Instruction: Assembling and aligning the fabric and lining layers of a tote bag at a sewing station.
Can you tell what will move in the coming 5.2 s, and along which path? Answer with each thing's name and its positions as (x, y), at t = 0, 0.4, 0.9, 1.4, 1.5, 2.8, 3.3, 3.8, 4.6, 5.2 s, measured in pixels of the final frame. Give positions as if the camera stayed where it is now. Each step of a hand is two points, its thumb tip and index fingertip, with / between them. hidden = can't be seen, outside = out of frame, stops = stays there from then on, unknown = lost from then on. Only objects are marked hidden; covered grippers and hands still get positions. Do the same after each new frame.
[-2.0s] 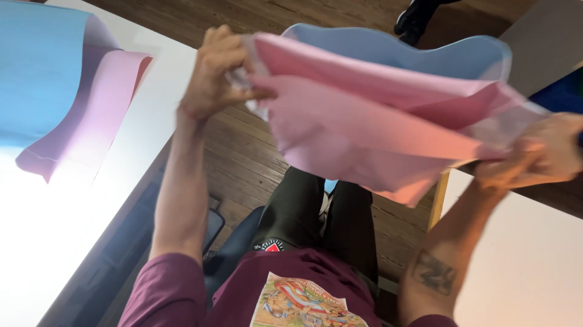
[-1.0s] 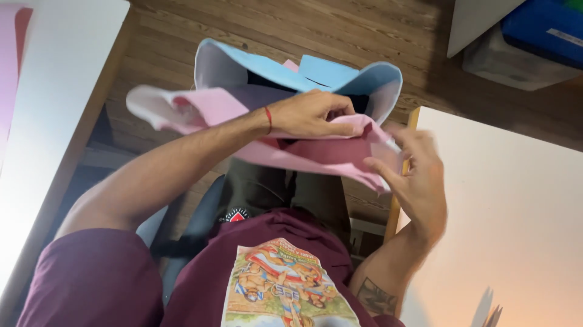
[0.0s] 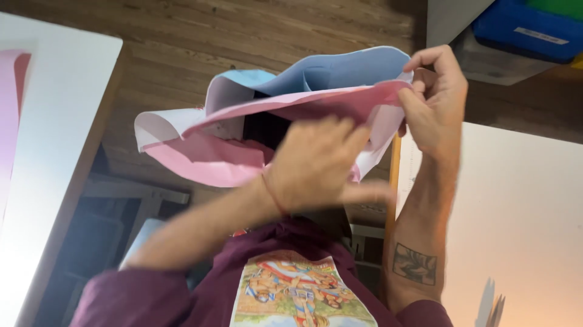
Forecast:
pink and blue fabric tote bag: (273, 123) (283, 102) (283, 137) (282, 130) (286, 130) (313, 110) (341, 121) (314, 118) (310, 115) (325, 45)
left hand: (382, 176)/(357, 136) (337, 135)/(337, 146) (333, 159)/(332, 161) (258, 147)/(265, 143) (250, 143)/(258, 137) (205, 81)/(215, 56) (202, 61)/(211, 33) unknown
right hand: (403, 85)/(408, 68) (370, 61)/(362, 39) (354, 55)/(338, 28) (327, 174)/(326, 151) (336, 197)/(358, 185) (433, 109)/(438, 89) (504, 102)/(506, 87) (351, 66)/(358, 38) (359, 98)/(367, 101) (395, 92)/(395, 91)

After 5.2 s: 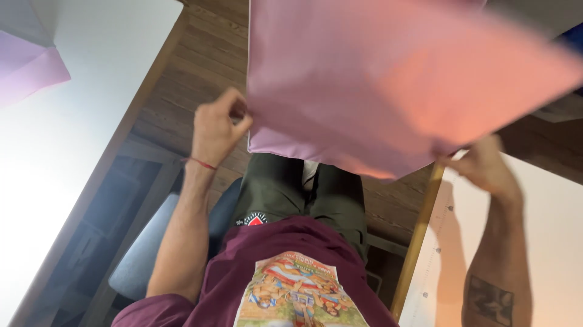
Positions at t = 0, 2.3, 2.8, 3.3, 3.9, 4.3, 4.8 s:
pink and blue fabric tote bag: (373, 86) (358, 109) (343, 108) (319, 147) (313, 143) (308, 146) (304, 148)
left hand: (251, 113)/(242, 100) (259, 12)/(259, 11) (253, 138)/(245, 142) (247, 160)/(242, 165) (266, 175)/(260, 174) (273, 195)/(272, 186) (285, 194)/(281, 189)

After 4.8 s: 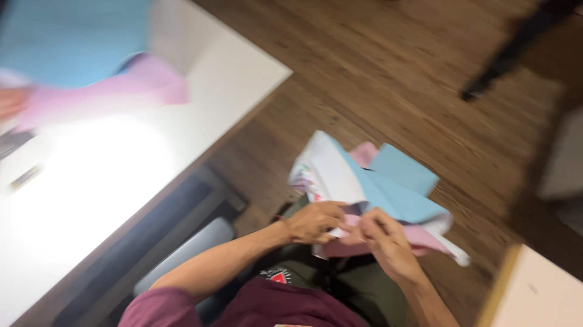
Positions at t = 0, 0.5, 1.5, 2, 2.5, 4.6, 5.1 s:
pink and blue fabric tote bag: (364, 200) (366, 203) (367, 202) (347, 196) (350, 209) (435, 182) (431, 182)
left hand: (332, 237)/(330, 230) (341, 242)/(346, 227) (361, 231)/(367, 226) (358, 226)/(361, 220) (343, 191)/(344, 187) (315, 211)/(324, 206) (343, 147)/(334, 138)
right hand: (367, 223)/(364, 230) (350, 246)/(350, 238) (387, 221)/(399, 235) unknown

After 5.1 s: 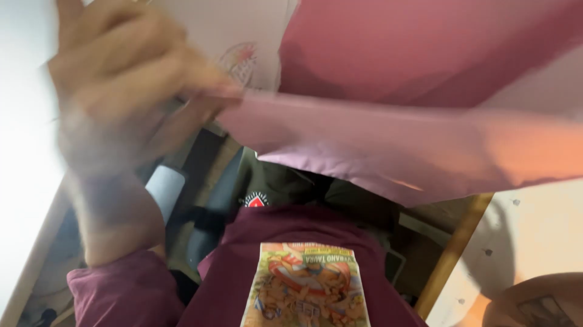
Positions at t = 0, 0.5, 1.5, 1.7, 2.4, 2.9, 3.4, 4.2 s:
pink and blue fabric tote bag: (383, 109) (406, 99) (385, 95) (383, 93) (387, 84) (376, 83) (376, 88) (376, 94)
left hand: (234, 90)/(213, 79) (287, 16)/(261, 22) (250, 56)/(211, 16) (250, 47)/(217, 12) (237, 31)/outside (231, 33)/outside unknown

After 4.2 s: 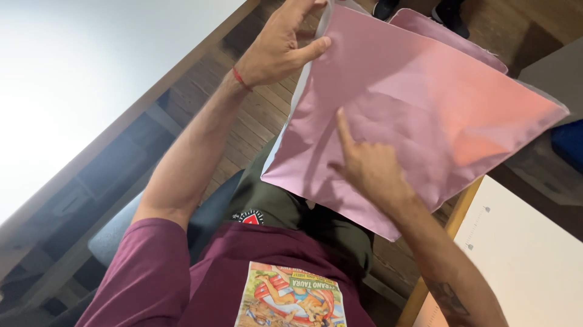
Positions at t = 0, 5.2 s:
pink and blue fabric tote bag: (396, 118) (374, 132)
right hand: (332, 158)/(351, 99) (435, 175)/(433, 180)

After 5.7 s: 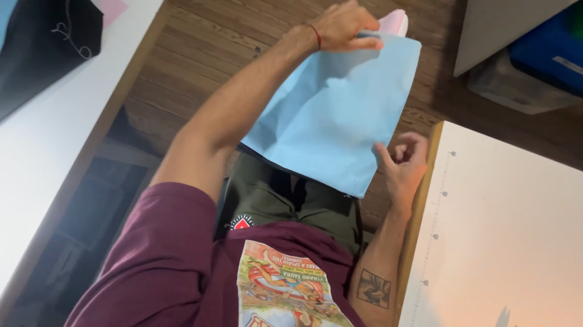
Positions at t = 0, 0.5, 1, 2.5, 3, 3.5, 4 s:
pink and blue fabric tote bag: (332, 109) (327, 110) (326, 111) (320, 111) (347, 64) (359, 135) (339, 132)
left hand: (379, 49)/(362, 41) (382, 51)/(367, 45) (379, 53)/(358, 53) (286, 69)/(295, 30) (262, 31)/(249, 9) (236, 114)/(231, 110) (224, 102)/(204, 120)
right hand: (379, 146)/(389, 147) (389, 101)/(380, 81) (317, 141)/(311, 124) (358, 98)/(385, 59) (421, 105)/(447, 102) (465, 176)/(458, 175) (446, 168)/(464, 147)

